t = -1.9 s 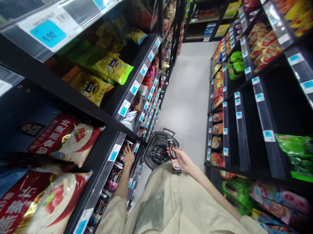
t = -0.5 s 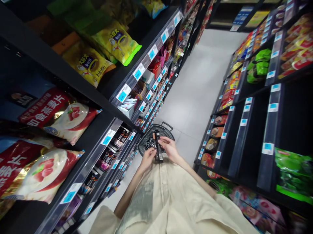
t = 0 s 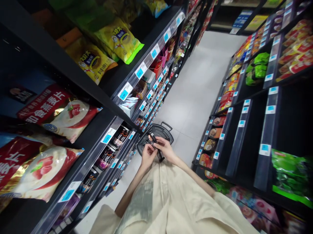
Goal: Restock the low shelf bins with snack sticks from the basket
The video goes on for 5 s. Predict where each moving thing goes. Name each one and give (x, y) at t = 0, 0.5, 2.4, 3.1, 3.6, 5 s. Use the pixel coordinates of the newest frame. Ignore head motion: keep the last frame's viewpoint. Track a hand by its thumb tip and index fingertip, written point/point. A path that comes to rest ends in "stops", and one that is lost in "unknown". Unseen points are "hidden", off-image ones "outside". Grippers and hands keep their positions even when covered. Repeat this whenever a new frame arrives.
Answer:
dark brown and pink snack stick: (156, 146) (158, 142) (122, 133) hidden hidden hidden
left hand: (157, 149)/(152, 150) (159, 152)/(153, 149) (124, 135)/(119, 132) unknown
right hand: (154, 145)/(155, 138) (164, 135)/(156, 135) (165, 142)/(163, 140) (172, 144)/(169, 145) (152, 150)/(153, 148) (158, 152)/(157, 147)

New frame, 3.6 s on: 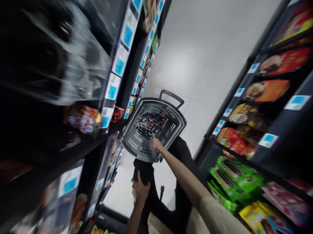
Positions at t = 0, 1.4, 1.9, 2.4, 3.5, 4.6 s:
bunch of dark snack sticks: (149, 132) (154, 158) outside hidden outside hidden
right hand: (148, 143)/(149, 138) (159, 173)/(154, 158) unknown

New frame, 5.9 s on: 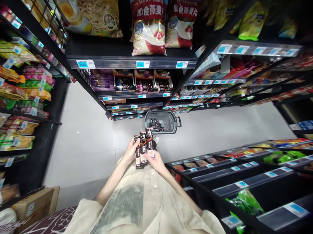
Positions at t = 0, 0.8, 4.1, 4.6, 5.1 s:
left hand: (141, 138)/(142, 137) (149, 140)/(147, 139) unknown
right hand: (144, 154)/(145, 154) (157, 148)/(155, 156) (181, 119)/(177, 120) stops

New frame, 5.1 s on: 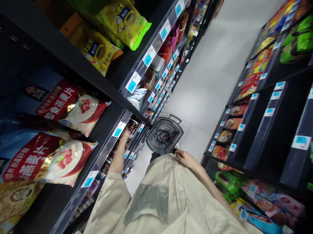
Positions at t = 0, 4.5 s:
left hand: (132, 127)/(130, 125) (171, 158)/(168, 155)
right hand: (176, 154)/(174, 155) (173, 164)/(170, 163)

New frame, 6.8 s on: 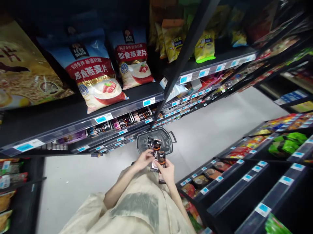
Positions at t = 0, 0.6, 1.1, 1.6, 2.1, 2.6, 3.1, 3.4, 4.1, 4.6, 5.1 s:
dark brown and pink snack stick: (156, 155) (139, 117) (140, 112) (141, 114) hidden hidden hidden hidden hidden hidden hidden
dark brown and pink snack stick: (162, 166) (173, 173) (181, 183) (181, 178) (180, 178) (174, 165) (167, 159) (165, 156) (151, 133) (138, 112) hidden
left hand: (156, 158)/(154, 152) (141, 125)/(140, 118) (141, 114)/(143, 109) (145, 117)/(141, 112) (145, 116)/(142, 112) (163, 158)/(163, 159) (160, 165)/(164, 157) (163, 158)/(164, 161) (151, 135)/(150, 132) (141, 116)/(141, 110) (141, 116)/(140, 108)
right hand: (154, 162)/(157, 161) (170, 163)/(169, 167) (178, 171)/(177, 175) (179, 167)/(179, 173) (180, 166)/(178, 171) (178, 161)/(173, 161) (174, 159)/(169, 158) (175, 162)/(170, 160) (171, 162)/(167, 162) (174, 162)/(170, 162) (177, 161)/(174, 161)

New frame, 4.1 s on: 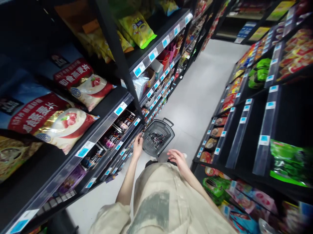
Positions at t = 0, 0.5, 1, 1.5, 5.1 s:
dark brown and pink snack stick: (142, 135) (121, 121) hidden hidden hidden
left hand: (142, 136)/(141, 133) (126, 124)/(123, 119) (126, 123)/(122, 117) (132, 119)/(124, 117) (161, 133)/(166, 138)
right hand: (170, 151)/(169, 152) (173, 149)/(171, 150) (175, 146)/(174, 147) (171, 147)/(170, 148) (169, 130)/(167, 132)

